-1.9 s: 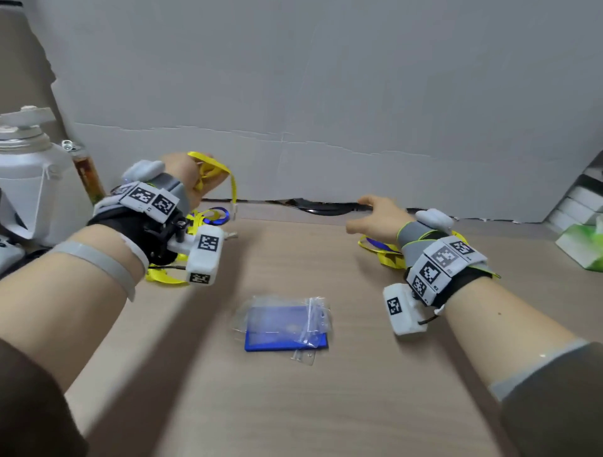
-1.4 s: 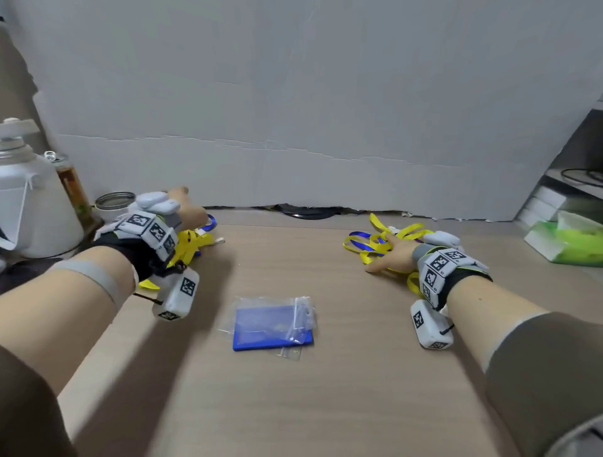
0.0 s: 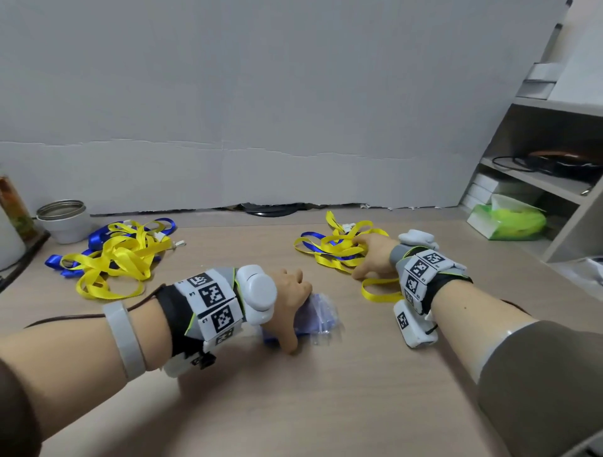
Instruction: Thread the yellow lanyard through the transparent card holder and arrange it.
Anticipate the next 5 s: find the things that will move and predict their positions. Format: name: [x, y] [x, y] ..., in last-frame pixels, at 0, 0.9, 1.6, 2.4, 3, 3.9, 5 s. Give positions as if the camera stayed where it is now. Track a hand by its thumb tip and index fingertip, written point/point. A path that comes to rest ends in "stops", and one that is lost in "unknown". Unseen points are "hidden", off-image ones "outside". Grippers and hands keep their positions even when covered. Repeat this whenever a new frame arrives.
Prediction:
yellow lanyard: [347, 241] [353, 222] [339, 221] [309, 207] [284, 214] [299, 229] [333, 214]
left hand: [294, 348]/[297, 301] [353, 227]/[347, 229] [318, 219]/[313, 193] [280, 204]/[281, 211] [287, 221]/[280, 204] [228, 208]/[238, 201] [321, 226]/[320, 228]
right hand: [357, 277]/[356, 248] [350, 212]/[353, 215] [343, 203]/[345, 207] [348, 213]/[346, 213] [284, 199]/[274, 210] [349, 206]/[349, 204] [322, 220]/[328, 229]

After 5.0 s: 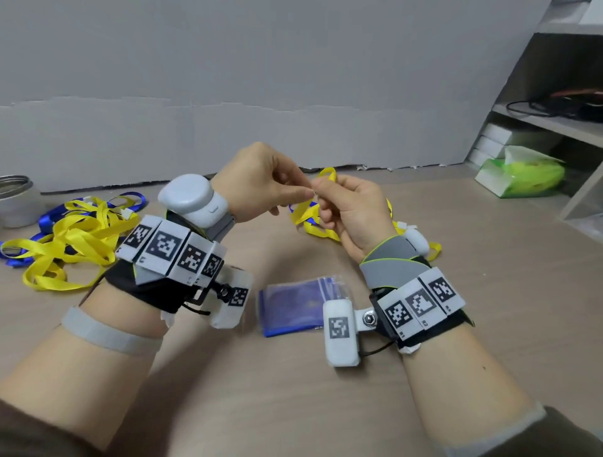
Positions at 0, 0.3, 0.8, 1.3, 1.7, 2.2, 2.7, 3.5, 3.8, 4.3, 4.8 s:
yellow lanyard: [326, 176] [329, 177] [332, 178] [344, 179] [332, 172] [320, 172] [333, 174] [348, 176] [347, 176] stops
transparent card holder: hidden hidden hidden hidden hidden hidden hidden [299, 295] [300, 288] [289, 230] [310, 206]
left hand: [312, 192]/[310, 194] [314, 195]/[310, 206] [307, 191]/[309, 205] [313, 185]/[318, 203] [314, 182]/[316, 181] [308, 187]/[320, 183] [307, 187]/[321, 185] [309, 312]/[312, 277] [308, 298]/[319, 259] [294, 218]/[316, 211] [302, 206]/[329, 208]
right hand: [313, 184]/[320, 195] [312, 188]/[314, 200] [315, 187]/[316, 198] [320, 195]/[333, 200] [313, 199]/[314, 203] [311, 198]/[311, 203] [316, 199]/[323, 208] [332, 198]/[338, 207] [329, 199]/[337, 208] [327, 201]/[335, 209] [328, 203]/[331, 208]

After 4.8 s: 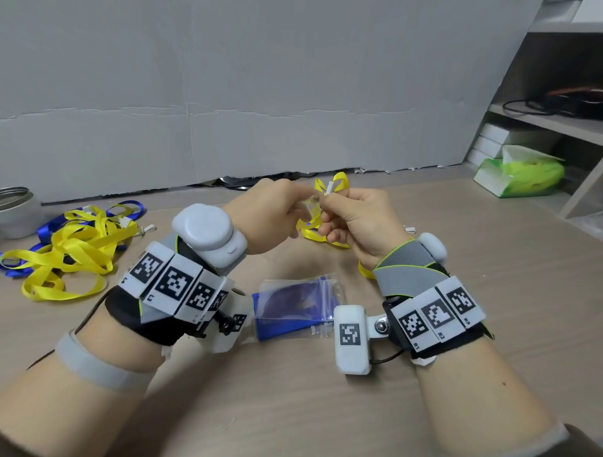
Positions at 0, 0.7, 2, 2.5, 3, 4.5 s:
yellow lanyard: [338, 182] [338, 176] [277, 196] [237, 243] [214, 199] [277, 174]
transparent card holder: [303, 209] [306, 205] [277, 169] [190, 137] [207, 93] [254, 175]
left hand: [295, 209]/[322, 211] [297, 208]/[315, 219] [278, 164]/[287, 161] [176, 137]/[186, 127] [202, 91]/[215, 80] [259, 171]/[266, 172]
right hand: [321, 206]/[324, 210] [319, 201]/[324, 207] [303, 186]/[284, 197] [260, 247]/[253, 249] [204, 248]/[212, 236] [354, 196]/[342, 193]

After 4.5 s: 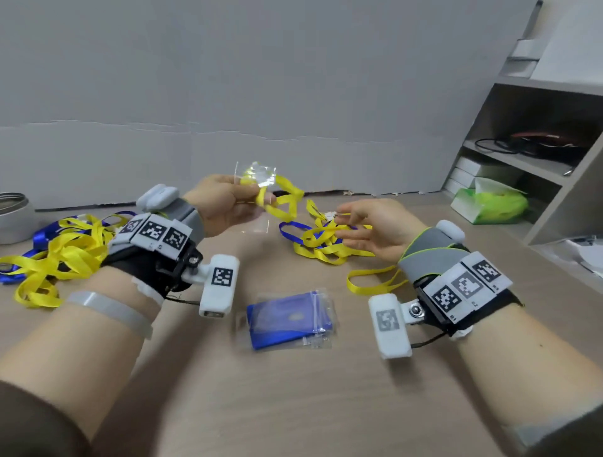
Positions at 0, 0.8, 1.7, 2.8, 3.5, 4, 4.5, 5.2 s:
yellow lanyard: [281, 196] [261, 220] [271, 233] stops
transparent card holder: [254, 193] [239, 237] hidden hidden hidden hidden hidden hidden
yellow lanyard: [375, 280] [357, 279] [333, 214] [345, 220] [315, 214] [326, 179] [354, 224] [334, 212]
left hand: [259, 190]/[265, 191] [246, 232]/[231, 227] [339, 203]/[342, 218] [341, 208]/[338, 211] [300, 201]/[311, 207] [282, 193]/[285, 199] [294, 192]/[300, 197] [320, 199]/[323, 212]
right hand: [346, 217]/[335, 214] [353, 279]/[359, 278] [340, 182]/[343, 182] [341, 188]/[334, 190] [340, 194]/[337, 198] [371, 169]/[358, 174] [402, 192]/[402, 192] [328, 204]/[329, 230]

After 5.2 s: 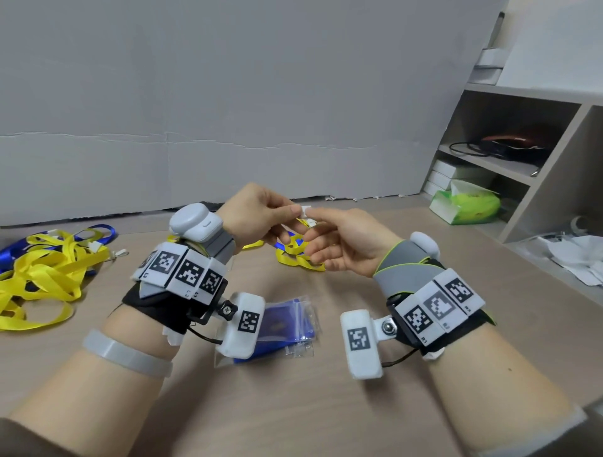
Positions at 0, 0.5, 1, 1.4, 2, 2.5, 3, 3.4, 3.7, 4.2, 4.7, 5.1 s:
yellow lanyard: [303, 222] [335, 210] [333, 216] [340, 221] [340, 222] [320, 211] [328, 217] [330, 219] [331, 219] [332, 220] [334, 224] [340, 224]
transparent card holder: hidden hidden hidden hidden hidden hidden hidden [274, 327] [276, 328] [285, 311] [292, 249] [295, 247]
left hand: [297, 207]/[300, 219] [299, 210]/[301, 217] [312, 232]/[307, 240] [302, 229]/[306, 239] [316, 218]/[301, 236] [297, 224]/[304, 223] [302, 238]/[297, 260] [300, 335]/[301, 299] [302, 339]/[303, 298] [300, 306]/[300, 294] [298, 228]/[309, 231] [303, 230]/[325, 233]
right hand: [305, 212]/[307, 238] [317, 217]/[326, 226] [311, 222]/[317, 235] [311, 225]/[312, 235] [308, 234]/[313, 238] [302, 237]/[305, 237] [306, 236]/[315, 247] [308, 239]/[317, 249] [310, 240]/[317, 250] [310, 240]/[318, 251] [311, 244]/[320, 251] [317, 238]/[325, 241]

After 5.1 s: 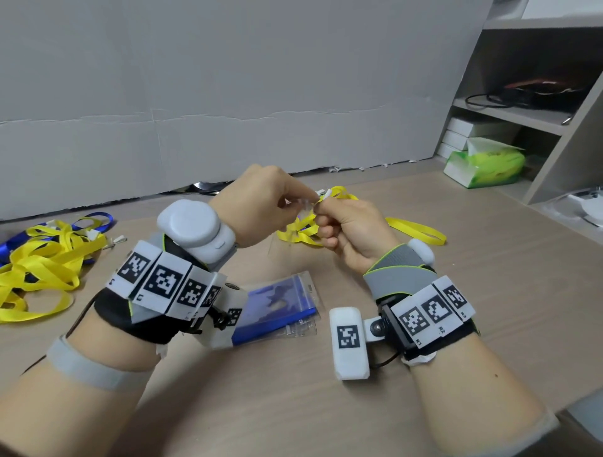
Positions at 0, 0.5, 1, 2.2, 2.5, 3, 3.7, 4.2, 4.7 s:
yellow lanyard: [339, 193] [342, 178] [343, 170] [245, 210] [256, 180] [304, 172] [220, 163] [216, 199] hidden
transparent card holder: [290, 221] [298, 223] [293, 215] [198, 148] [215, 135] [286, 211] [224, 207] [212, 222] hidden
yellow lanyard: hidden hidden hidden hidden hidden hidden [310, 216] [314, 212] [316, 169]
left hand: [297, 202]/[322, 203] [293, 200]/[309, 205] [282, 192]/[309, 196] [198, 156]/[187, 133] [215, 143]/[215, 117] [285, 216]/[304, 203] [222, 189]/[223, 180] [219, 208]/[204, 205] [334, 203]/[324, 165]
right hand: [315, 211]/[323, 212] [316, 200]/[321, 208] [315, 189]/[322, 193] [273, 254]/[263, 260] [293, 193]/[286, 194] [315, 144]/[301, 138] [333, 212]/[334, 212] [331, 212]/[329, 214] [327, 149]/[320, 141]

